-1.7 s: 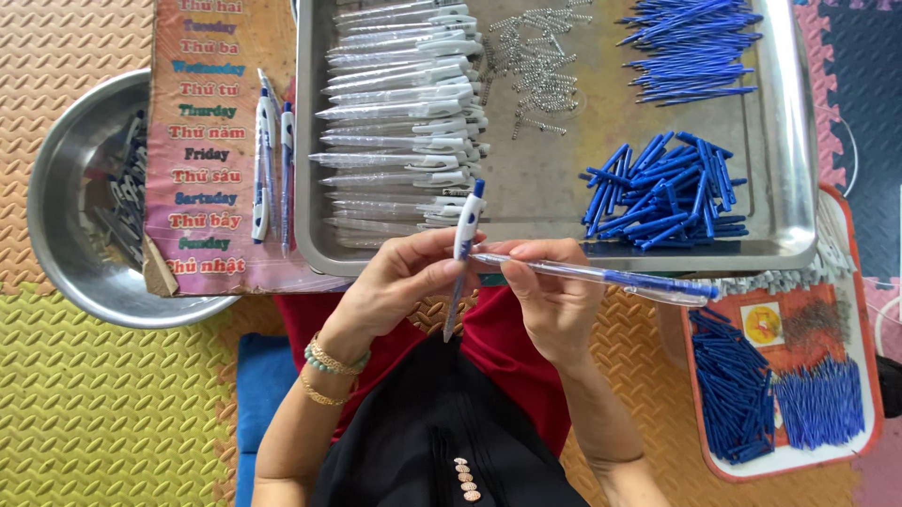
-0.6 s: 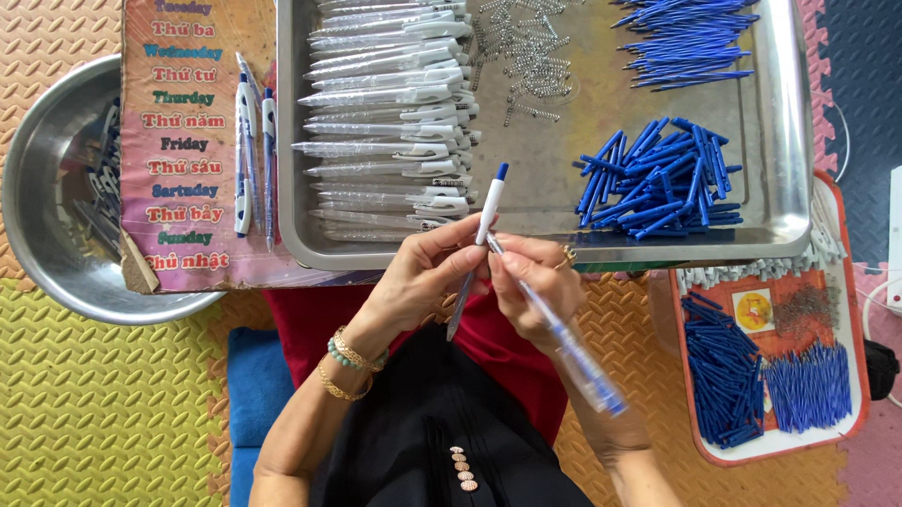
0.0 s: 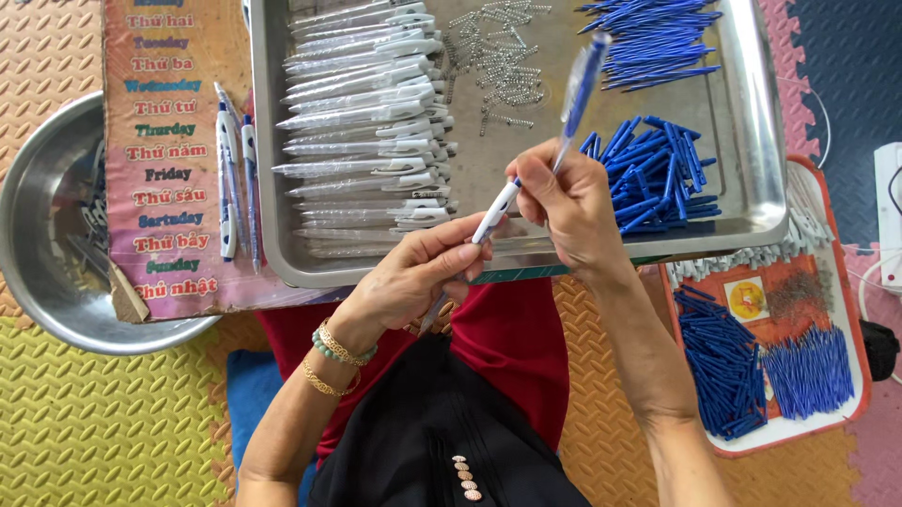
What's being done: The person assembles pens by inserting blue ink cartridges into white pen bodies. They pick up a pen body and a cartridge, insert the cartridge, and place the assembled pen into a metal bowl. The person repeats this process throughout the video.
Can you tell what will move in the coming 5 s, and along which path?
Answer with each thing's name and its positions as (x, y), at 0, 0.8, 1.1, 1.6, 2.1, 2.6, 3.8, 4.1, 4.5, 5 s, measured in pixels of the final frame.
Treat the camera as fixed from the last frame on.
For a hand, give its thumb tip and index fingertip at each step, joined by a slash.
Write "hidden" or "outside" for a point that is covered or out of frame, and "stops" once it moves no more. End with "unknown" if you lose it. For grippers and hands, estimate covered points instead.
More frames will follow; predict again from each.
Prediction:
clear blue ballpoint pen: (575, 110) (567, 157) (599, 158) (580, 143) (681, 101) (643, 79) (668, 83) (683, 60) (721, 186) (573, 340)
white and clear pen body: (472, 251) (466, 252) (473, 202) (470, 155) (462, 114) (461, 85) (364, 50) hidden hidden hidden
white and clear pen body: (225, 186) (225, 186) (225, 186) (225, 186) (225, 186) (225, 186) (225, 186) (225, 186) (215, 195) (232, 246)
thin blue ink cartridge: hidden hidden hidden hidden (574, 122) (578, 120) (647, 95) (656, 90) stops
left hand: (471, 250)/(494, 215) (472, 242)/(491, 210) (480, 209)/(497, 195) (459, 157)/(461, 174) (456, 84)/(463, 101) (471, 83)/(478, 76) (323, 64)/(341, 46) (215, 102)/(210, 78) (225, 148)/(222, 152) (206, 194)/(204, 182)
right hand: (528, 158)/(513, 175) (564, 174)/(565, 170) (558, 157)/(519, 170) (537, 152)/(517, 151) (620, 119)/(610, 121) (606, 115)/(602, 117) (685, 91)/(678, 98) (704, 79)/(690, 49) (658, 158)/(644, 144) (513, 297)/(484, 303)

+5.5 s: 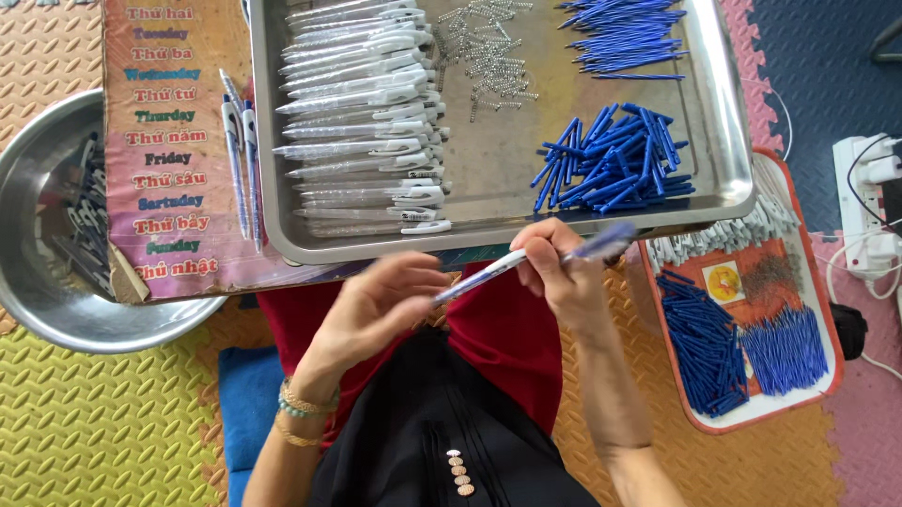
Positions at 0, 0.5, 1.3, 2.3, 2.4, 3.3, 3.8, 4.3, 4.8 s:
clear blue ballpoint pen: (585, 251) (628, 275) (592, 307) (616, 222) (607, 213) (583, 192) (607, 275) (586, 306) (585, 311)
white and clear pen body: (476, 279) (472, 273) (482, 274) (494, 279) (495, 281) (491, 268) (483, 267) stops
left hand: (436, 308)/(441, 261) (477, 274)/(493, 244) (491, 279)/(503, 248) (500, 278)/(518, 242) (501, 283)/(519, 246) (491, 260)/(513, 282) (480, 243)/(509, 249) (479, 251)/(507, 246) (478, 256)/(507, 250)
right hand: (531, 241)/(514, 249) (611, 257)/(546, 267) (510, 271)/(521, 273) (557, 227)/(530, 216) (542, 225)/(516, 226) (525, 219)/(518, 228) (540, 259)/(528, 265) (505, 267)/(519, 268) (504, 270)/(517, 271)

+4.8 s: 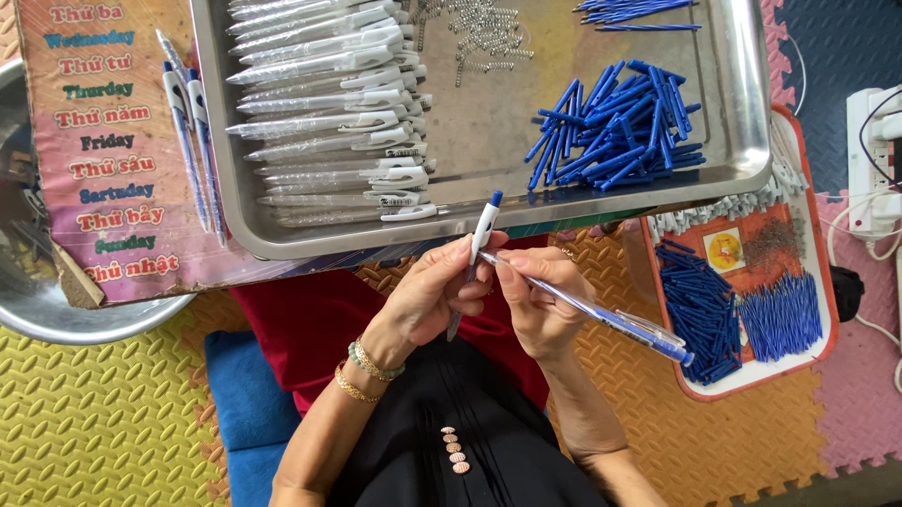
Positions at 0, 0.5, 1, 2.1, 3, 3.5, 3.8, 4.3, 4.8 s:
clear blue ballpoint pen: (586, 306) (539, 337) (591, 145) (704, 51) (719, 22) outside outside outside (652, 180)
white and clear pen body: (472, 265) (477, 252) (482, 248) (471, 239) (456, 189) (493, 112) (467, 40) outside outside
thin blue ink cartridge: hidden hidden hidden (543, 158) (580, 116) (592, 78) (662, 1) (657, 42) (657, 42)
left hand: (468, 242)/(501, 234) (474, 242)/(498, 221) (481, 230)/(508, 207) (490, 214)/(521, 213) (489, 167)/(500, 203) (527, 126)/(500, 133) (493, 42)/(473, 51) outside outside
right hand: (497, 261)/(512, 262) (485, 264)/(486, 269) (527, 183)/(510, 186) (666, 88)/(652, 100) (658, 66)/(640, 82) (655, 29)/(633, 51) outside outside (626, 175)/(584, 161)

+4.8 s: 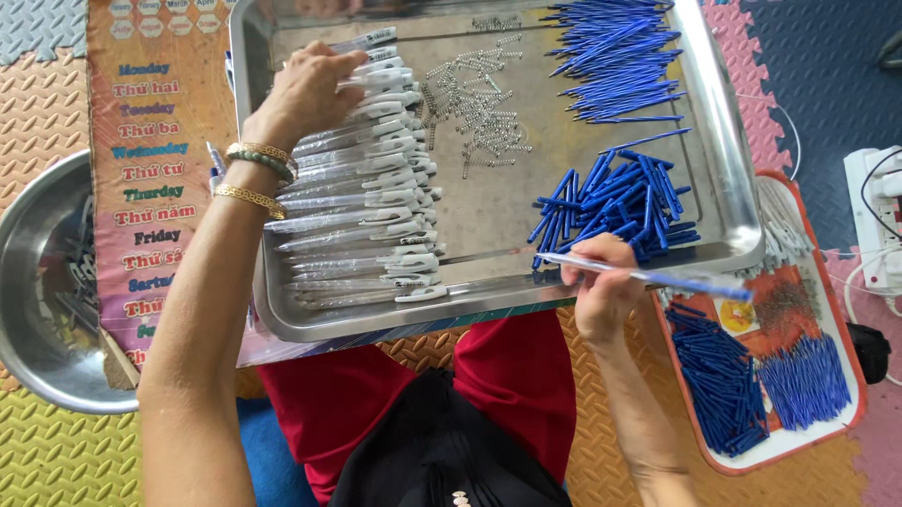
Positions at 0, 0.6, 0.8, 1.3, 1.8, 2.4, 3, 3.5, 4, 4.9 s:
clear blue ballpoint pen: (645, 276) (595, 258) (548, 212) (528, 145) (587, 241) (561, 301) (561, 311) (519, 378) (544, 199) (583, 189)
white and clear pen body: (228, 235) (228, 235) (228, 235) (231, 235) (190, 230) (433, 310) (442, 312) (444, 306) (448, 311) (449, 312)
left hand: (356, 92)/(368, 65) (329, 127)/(334, 90) (224, 152)/(214, 113) (247, 219)/(219, 193) (206, 222)/(199, 188) (437, 310)/(452, 268) (447, 314)/(458, 276) (450, 305)/(456, 268) (457, 304)/(478, 268) (457, 303)/(479, 267)
right hand: (620, 274)/(582, 254) (548, 232)/(542, 221) (503, 204)/(497, 189) (479, 142)/(473, 135) (547, 228)/(523, 217) (476, 297)/(486, 293) (468, 299)/(480, 296) (444, 321)/(454, 318) (497, 234)/(475, 236) (570, 209)/(573, 218)

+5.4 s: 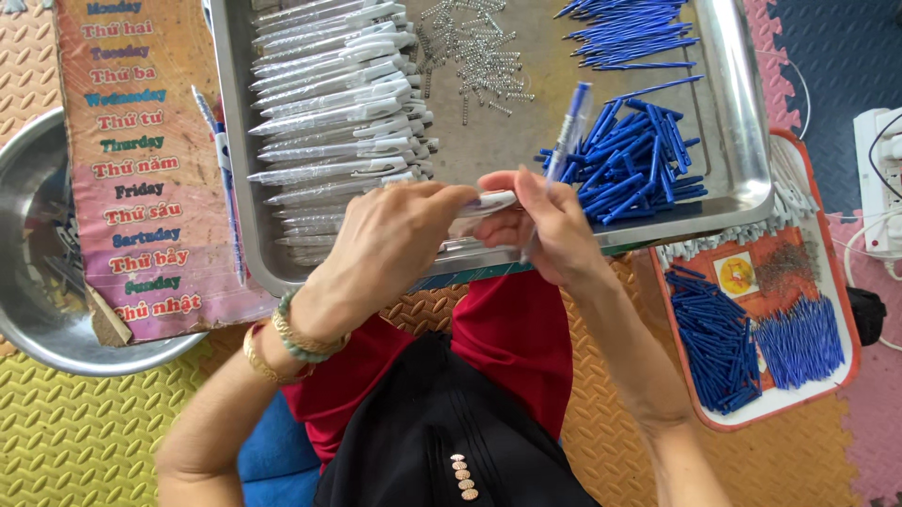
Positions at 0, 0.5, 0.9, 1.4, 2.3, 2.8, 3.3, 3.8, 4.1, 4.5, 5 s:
clear blue ballpoint pen: (560, 158) (540, 167) (647, 112) (690, 81) (786, 46) (699, 34) (632, 24) (668, 254) (583, 278) (579, 277) (568, 293)
white and clear pen body: (451, 214) (432, 183) (413, 159) (420, 107) (423, 68) (333, 37) (327, 35) hidden hidden hidden hidden
white and clear pen body: (231, 204) (231, 204) (231, 204) (231, 204) (231, 204) (231, 204) (231, 204) (231, 204) (231, 204) (159, 215) (346, 285)
thin blue ink cartridge: hidden hidden (533, 135) (547, 123) (656, 76) (635, 61) hidden hidden hidden hidden hidden
left hand: (447, 225)/(471, 199) (443, 187)/(437, 200) (427, 161)/(449, 141) (437, 102)/(444, 126) (418, 56)/(418, 86) (315, 54)/(327, 31) (316, 38)/(335, 20) (195, 33)/outside (210, 158)/(188, 133) (221, 190)/(203, 156) (368, 254)/(393, 229)
right hand: (521, 176)/(485, 185) (503, 180)/(480, 179) (594, 119)/(584, 128) (614, 99)/(604, 122) (730, 45)/(707, 63) (705, 36)/(708, 74) (634, 42)/(645, 51) (635, 253)/(576, 215) (562, 277)/(509, 252) (554, 268)/(513, 249) (486, 266)/(499, 258)

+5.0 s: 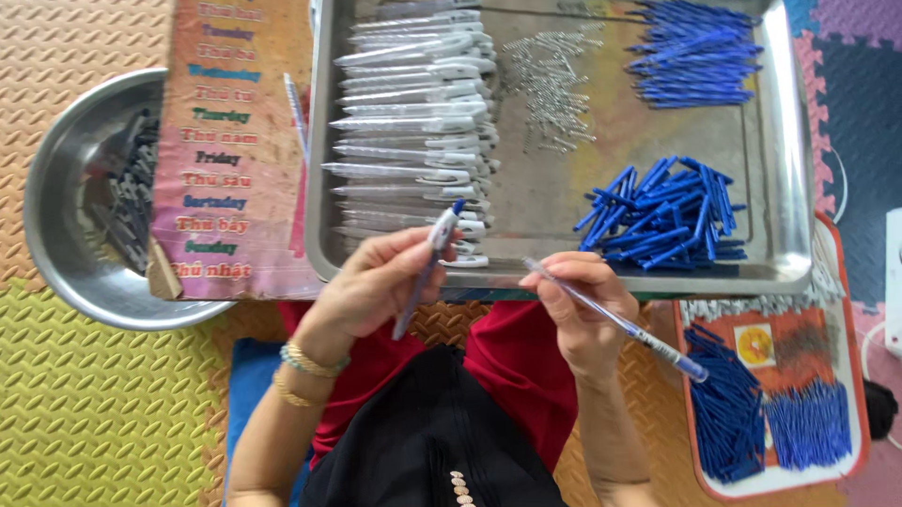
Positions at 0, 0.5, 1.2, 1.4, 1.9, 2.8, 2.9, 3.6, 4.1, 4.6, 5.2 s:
clear blue ballpoint pen: (617, 320) (605, 312) (597, 322) (597, 323) (606, 327) (678, 238) (644, 206) (761, 135) (732, 148) (813, 162) (665, 143)
white and clear pen body: (427, 269) (472, 289) (479, 282) (481, 283) (485, 284) (504, 291) (509, 290) (509, 298) (536, 274) (528, 277) (537, 236)
thin blue ink cartridge: hidden hidden hidden hidden hidden hidden hidden (574, 244) (593, 246) (603, 232) (607, 189)
blue plastic plunger tube: hidden hidden hidden hidden hidden (545, 236) (552, 237) (648, 192) (635, 212) (703, 203) hidden
left hand: (428, 250)/(453, 231) (470, 272)/(494, 255) (476, 271)/(497, 257) (478, 273)/(498, 259) (489, 282)/(502, 262) (507, 276)/(528, 259) (512, 275)/(533, 256) (518, 285)/(548, 270) (570, 264)/(593, 239) (562, 252)/(582, 230) (572, 208)/(590, 187)
right hand: (541, 280)/(554, 275) (523, 286)/(538, 283) (508, 290)/(520, 288) (506, 289)/(519, 287) (508, 291)/(523, 290) (587, 240)/(566, 218) (568, 236)/(546, 217) (709, 147)/(683, 163) (685, 175)/(663, 183) (775, 180)/(749, 183) (622, 179)/(611, 176)

